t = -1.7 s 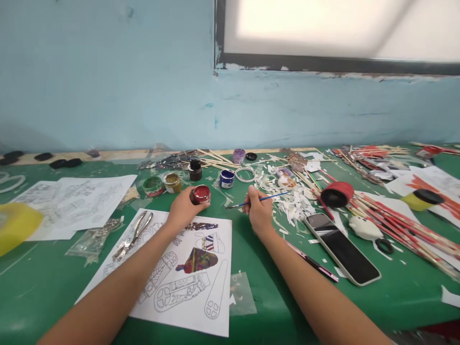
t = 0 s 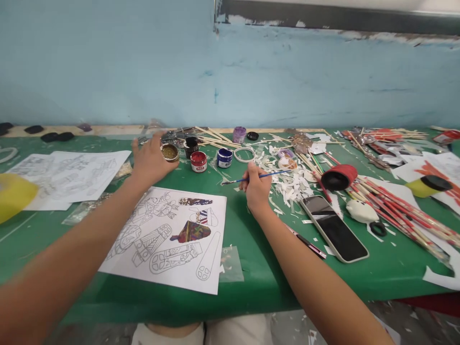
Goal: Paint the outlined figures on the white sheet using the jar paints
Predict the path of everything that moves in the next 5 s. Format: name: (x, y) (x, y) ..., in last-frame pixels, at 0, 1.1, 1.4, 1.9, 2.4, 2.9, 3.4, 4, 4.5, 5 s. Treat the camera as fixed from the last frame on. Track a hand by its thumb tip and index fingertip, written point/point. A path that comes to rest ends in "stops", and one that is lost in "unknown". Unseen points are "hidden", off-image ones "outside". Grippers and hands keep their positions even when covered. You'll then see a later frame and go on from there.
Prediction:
ochre paint jar: (170, 153) (205, 192) (206, 193) (206, 194) (207, 196) (202, 188) (198, 183) stops
blue paintbrush: (253, 177) (243, 189) (240, 191) (242, 189) (243, 185) (238, 189) (231, 190) stops
left hand: (182, 162)/(167, 134) (206, 203)/(213, 183) (206, 204)/(213, 184) (206, 204)/(213, 185) (205, 206)/(214, 187) (205, 198)/(209, 180) (204, 192)/(204, 175) stops
right hand: (250, 158)/(245, 179) (229, 173)/(231, 192) (223, 176)/(227, 194) (226, 174)/(228, 192) (230, 169)/(232, 187) (235, 169)/(230, 191) (215, 179)/(224, 198) stops

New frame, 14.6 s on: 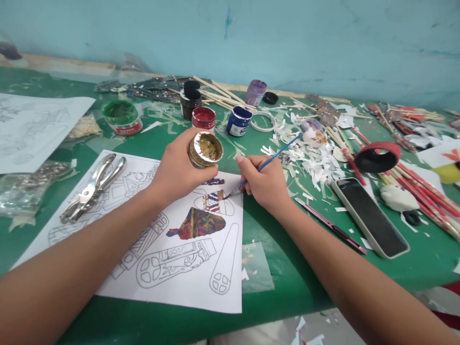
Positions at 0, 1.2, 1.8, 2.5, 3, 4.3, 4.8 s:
ochre paint jar: (206, 150) (206, 150) (201, 148) (185, 128) (168, 110) stops
blue paint jar: (239, 121) (239, 121) (239, 121) (239, 121) (239, 121) (213, 138) (186, 124)
blue paintbrush: (262, 167) (262, 166) (268, 161) (278, 153) (276, 151) (353, 150) (277, 156)
left hand: (215, 166)/(214, 141) (214, 167)/(215, 141) (212, 158)/(207, 134) (197, 154)/(186, 151) (192, 147)/(191, 133) (221, 151)/(217, 119) (211, 140)/(184, 109)
right hand: (234, 156)/(245, 183) (234, 157)/(244, 184) (244, 141)/(249, 171) (256, 129)/(257, 162) (257, 129)/(256, 162) (372, 101)/(316, 152) (265, 130)/(248, 142)

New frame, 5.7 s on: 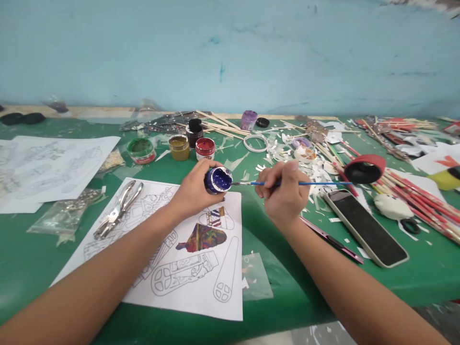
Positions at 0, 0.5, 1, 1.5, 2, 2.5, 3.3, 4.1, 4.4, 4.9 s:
blue paint jar: (218, 180) (221, 184) (221, 185) (227, 192) (223, 187) (223, 187) (224, 188) (214, 173) (215, 174) (221, 179)
blue paintbrush: (291, 183) (280, 184) (277, 179) (280, 177) (276, 176) (276, 179) (274, 179) (264, 184) (255, 187) (279, 179)
left hand: (222, 192)/(221, 170) (224, 195)/(226, 175) (224, 196)/(227, 176) (224, 203)/(234, 182) (227, 197)/(229, 178) (227, 198)/(228, 178) (226, 200)/(229, 178) (222, 185)/(217, 166) (223, 185)/(217, 166) (222, 192)/(224, 171)
right hand: (295, 158)/(269, 187) (266, 161)/(256, 188) (267, 156)/(259, 183) (267, 154)/(261, 179) (266, 154)/(259, 179) (264, 155)/(257, 184) (260, 157)/(257, 185) (254, 159)/(256, 189) (239, 167)/(244, 196) (282, 149)/(270, 183)

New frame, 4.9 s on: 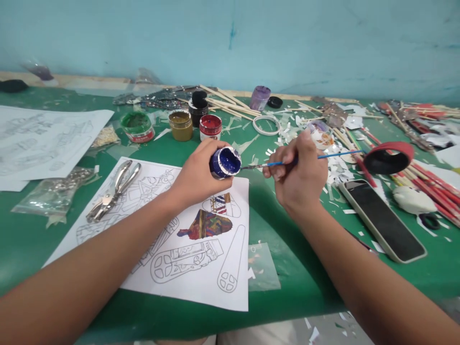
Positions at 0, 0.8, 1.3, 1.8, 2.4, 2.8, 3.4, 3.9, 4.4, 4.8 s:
blue paint jar: (226, 162) (226, 166) (226, 165) (225, 165) (225, 165) (225, 165) (225, 165) (219, 155) (214, 151) (219, 154)
blue paintbrush: (299, 160) (305, 158) (305, 156) (305, 155) (307, 155) (305, 157) (290, 158) (266, 168) (266, 179) (270, 184)
left hand: (227, 176)/(229, 152) (227, 181)/(232, 157) (228, 180)/(232, 156) (227, 179)/(231, 156) (227, 179)/(230, 156) (228, 179)/(231, 156) (226, 178)/(229, 154) (225, 169)/(222, 148) (221, 165)/(216, 143) (227, 169)/(220, 150)
right hand: (309, 121)/(286, 165) (288, 127)/(274, 164) (279, 128)/(273, 161) (284, 127)/(274, 160) (288, 127)/(278, 162) (279, 132)/(273, 166) (294, 119)/(281, 160) (242, 149)/(250, 182) (251, 153)/(251, 186) (241, 166)/(252, 192)

